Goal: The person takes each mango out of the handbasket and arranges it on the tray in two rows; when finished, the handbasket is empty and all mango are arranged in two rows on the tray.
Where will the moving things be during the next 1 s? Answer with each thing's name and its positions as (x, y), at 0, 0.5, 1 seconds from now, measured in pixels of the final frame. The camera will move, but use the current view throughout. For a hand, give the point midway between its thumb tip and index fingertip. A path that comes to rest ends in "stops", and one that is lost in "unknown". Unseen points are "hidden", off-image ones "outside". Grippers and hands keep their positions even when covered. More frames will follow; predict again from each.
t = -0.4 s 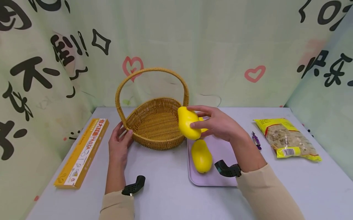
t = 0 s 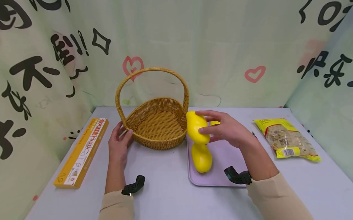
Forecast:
yellow mango: (197, 128) (212, 133) (221, 143)
right hand: (202, 122) (216, 127) (224, 136)

